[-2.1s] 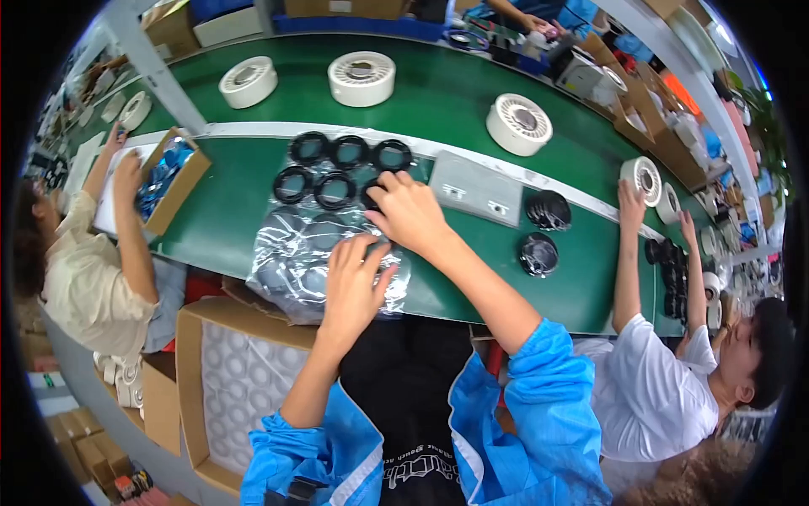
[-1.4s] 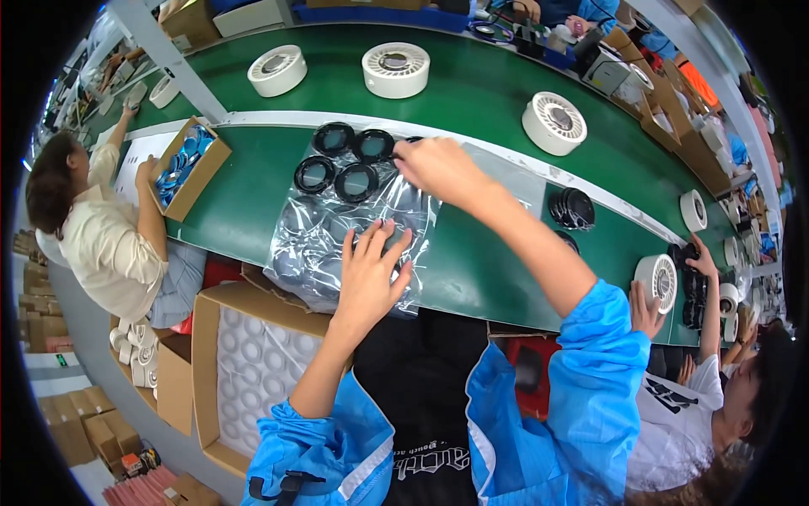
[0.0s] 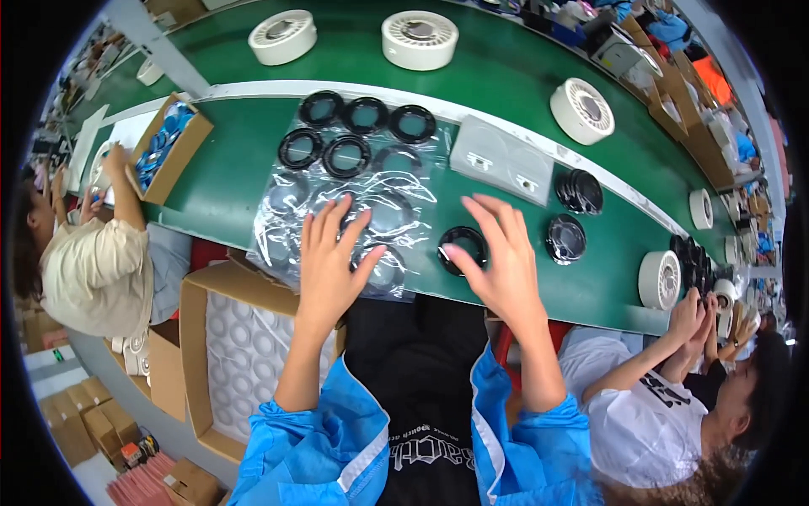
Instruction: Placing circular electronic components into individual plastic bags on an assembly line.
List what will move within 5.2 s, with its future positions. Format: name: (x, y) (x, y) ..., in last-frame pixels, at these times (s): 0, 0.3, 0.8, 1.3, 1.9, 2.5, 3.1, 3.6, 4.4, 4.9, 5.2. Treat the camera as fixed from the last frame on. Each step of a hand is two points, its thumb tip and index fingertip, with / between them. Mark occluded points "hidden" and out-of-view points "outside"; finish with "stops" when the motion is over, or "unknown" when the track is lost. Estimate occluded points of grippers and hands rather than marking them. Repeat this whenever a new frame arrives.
black plastic ring: (346, 156) (341, 157) (439, 84) (504, 246) (504, 246) (508, 265) stops
clear plastic film sheet: hidden hidden hidden hidden hidden (496, 157) (493, 155) (487, 217) (476, 235) (484, 237) (461, 215)
left hand: (378, 249)/(366, 214) (379, 247)/(364, 214) (378, 248)/(363, 217) (373, 246)/(356, 216) (396, 221)/(380, 195) (492, 293)/(519, 250) (447, 284)/(473, 232) (468, 181)/(490, 208) (481, 228)/(486, 233) (489, 194)/(491, 211) (460, 171)/(460, 197)
right hand: (450, 249)/(466, 202) (336, 174)/(340, 143) (462, 71)/(442, 82) (532, 258)/(536, 260) (498, 182)/(503, 176) (494, 180)/(501, 176) (500, 177)/(500, 171) (505, 238)/(504, 220) (500, 243)/(499, 217) (517, 238)/(513, 211) (540, 258)/(545, 250)

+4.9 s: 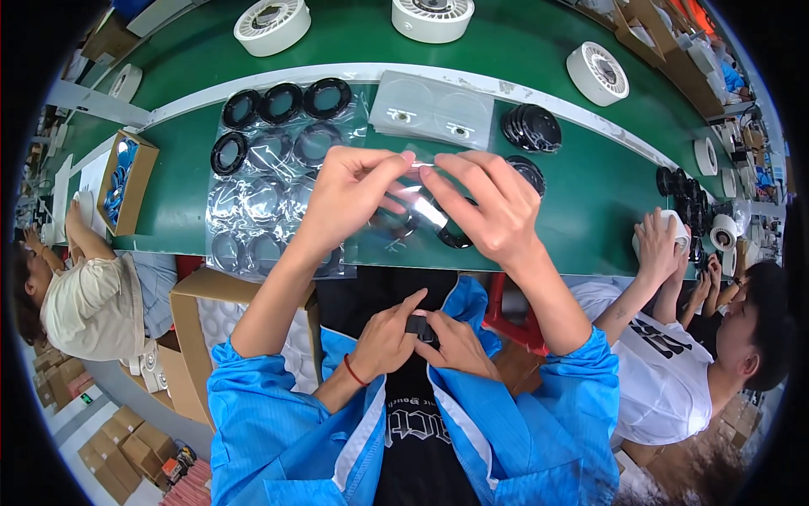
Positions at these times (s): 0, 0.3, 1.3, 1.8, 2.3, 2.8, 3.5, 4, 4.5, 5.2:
clear plastic film sheet: (411, 200) (389, 179) (359, 268) (311, 248) (293, 229) (293, 229) (292, 227) (292, 232) (286, 161) (412, 266)
round clear film: hidden (453, 213) (453, 227) (455, 228) (454, 232) (454, 230) (454, 229) stops
left hand: (408, 152)/(420, 168) (376, 134)/(387, 160) (422, 242)/(409, 241) (354, 214)/(350, 223) (328, 183)/(325, 197) (329, 186)/(324, 199) (329, 183)/(324, 198) (328, 179)/(320, 198) (274, 122)/(283, 150) (394, 265)/(397, 259)
right hand: (451, 194)/(434, 166) (474, 214)/(476, 205) (473, 228)/(470, 225) (479, 227)/(478, 223) (476, 226)/(478, 223) (480, 226)/(480, 221) (478, 226)/(479, 221) (422, 258)/(431, 241) (330, 290)/(329, 268) (436, 257)/(442, 227)

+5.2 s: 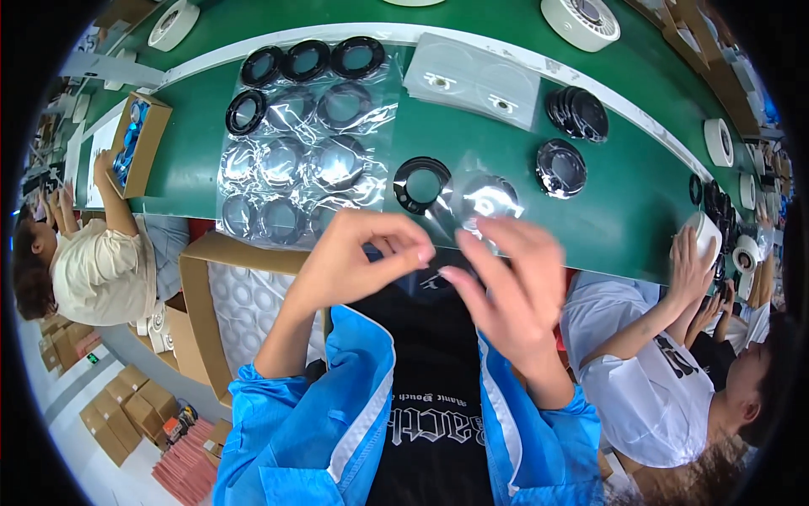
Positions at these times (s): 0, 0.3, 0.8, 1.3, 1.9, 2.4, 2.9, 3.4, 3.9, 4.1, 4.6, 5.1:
black plastic ring: (422, 185) (422, 185) (422, 185) (422, 185) (422, 185) (422, 185) (422, 185) (410, 189) (534, 165) hidden hidden hidden
black plastic ring: (490, 202) (490, 202) (490, 202) (490, 202) (490, 202) (490, 202) (485, 204) (415, 183) (537, 160) hidden hidden hidden
clear plastic film sheet: (440, 247) (414, 259) (375, 249) (407, 277) (409, 279) (416, 304) (322, 265) hidden hidden hidden hidden hidden
round clear film: (490, 202) (490, 202) (490, 202) (490, 202) (490, 202) (490, 202) (485, 204) (415, 183) hidden hidden hidden hidden
round clear film: hidden hidden (430, 260) (425, 188) (424, 191) (420, 188) (420, 188) hidden hidden hidden hidden hidden
left hand: (418, 242)/(422, 235) (405, 264)/(411, 255) (349, 221)/(356, 227) (413, 277)/(406, 269) (413, 276)/(410, 261) (406, 294)/(409, 286) (317, 249)/(324, 252) (298, 233)/(307, 229) (280, 210)/(280, 195) (318, 242)/(319, 228) (336, 321)/(362, 294) (338, 175)/(342, 143)
right hand: (467, 239)/(479, 208) (429, 280)/(424, 254) (463, 272)/(463, 261) (453, 190)/(455, 184) (452, 191)/(454, 185) (467, 206)/(478, 180) (471, 220)/(484, 176) (406, 210)/(410, 164) (512, 174)/(543, 132) (544, 173)/(572, 144) (533, 174)/(576, 137) (535, 185)/(566, 146)

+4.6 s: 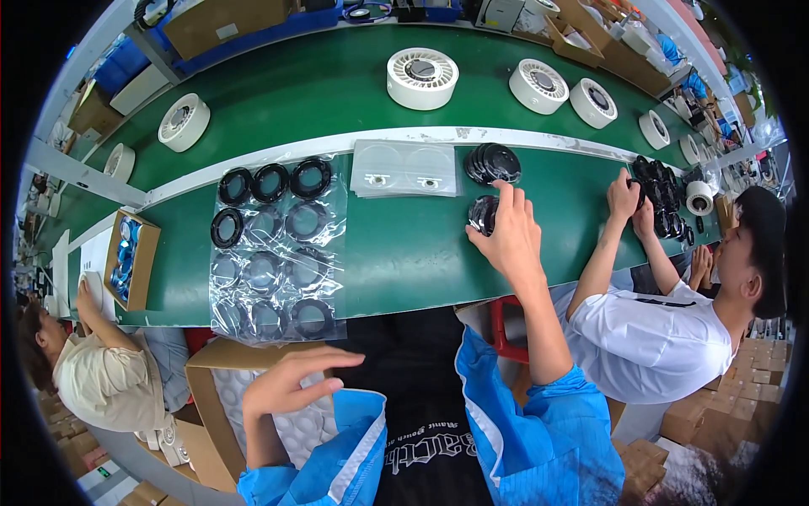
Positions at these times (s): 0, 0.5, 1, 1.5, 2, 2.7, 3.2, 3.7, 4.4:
stack of black rings: (488, 216) (489, 217) (359, 103) (376, 94) (408, 106) stops
leaning stack of black rings: (493, 164) (493, 164) (493, 164) (493, 164) (488, 166) (477, 167) (404, 102) (357, 98) (354, 112)
left hand: (343, 389)/(359, 364) (316, 273)/(314, 246) (323, 267)/(308, 235) (330, 264)/(316, 231) unknown
right hand: (472, 229)/(497, 185) (478, 237)/(493, 195) (365, 134)/(363, 84) (368, 110)/(371, 59) (486, 197)/(484, 140) (478, 193)/(468, 146) (412, 134)/(398, 83) (367, 123)/(355, 83) (264, 181)/(253, 178)

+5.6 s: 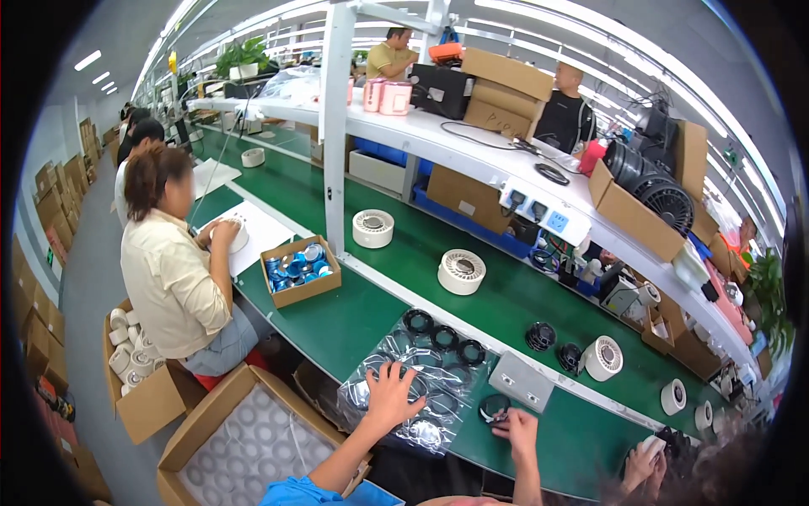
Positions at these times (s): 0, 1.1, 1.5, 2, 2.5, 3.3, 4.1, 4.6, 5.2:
black plastic ring: (494, 410) (486, 424) (486, 424) (483, 432) (481, 432) stops
black plastic ring: (470, 353) (470, 353) (470, 353) (470, 353) (470, 353) (526, 332) (514, 437) stops
left hand: (422, 401)/(412, 374) (434, 398)/(421, 374) (421, 397)/(410, 372) (403, 378)/(405, 363) (447, 399)/(450, 382) (444, 400)/(446, 380) (471, 447)/(487, 418) (496, 458)/(520, 430) (469, 445)/(488, 415)
right hand: (510, 408)/(497, 414) (514, 425)/(508, 439) (504, 432)/(506, 441) (471, 453)/(491, 415) (478, 420)/(497, 389) (543, 326)/(533, 329) (507, 445)/(525, 419) (509, 393)/(512, 389) (522, 383)/(523, 377)

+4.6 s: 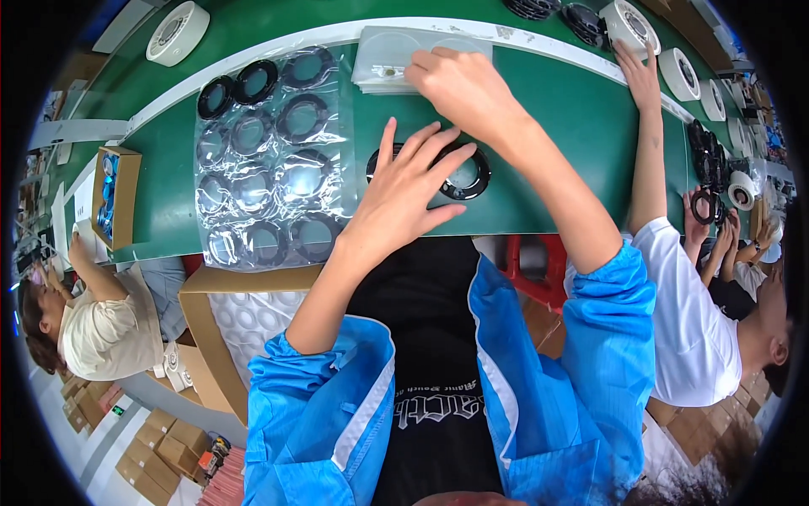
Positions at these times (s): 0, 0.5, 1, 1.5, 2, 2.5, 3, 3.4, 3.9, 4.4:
clear plastic film sheet: (421, 59) (418, 58) (410, 250) (429, 242) (426, 241) (439, 269) (439, 268) (439, 269) (447, 262) (429, 257)
left hand: (455, 207)/(468, 149) (400, 206)/(398, 147) (398, 210)/(425, 213) (414, 234)/(429, 231) (404, 219)/(416, 232) (438, 256)/(428, 250) (434, 255)/(426, 250) (435, 255)/(426, 251) (435, 248)/(433, 246) (406, 264)/(404, 257)
right hand: (423, 89)/(424, 80) (428, 68)/(423, 57) (451, 207)/(444, 189) (441, 240)/(431, 223) (450, 262)/(441, 251) (485, 167)/(486, 163) (483, 164)/(485, 160) (482, 164)/(485, 161) (478, 252)/(479, 213) (422, 282)/(414, 254)

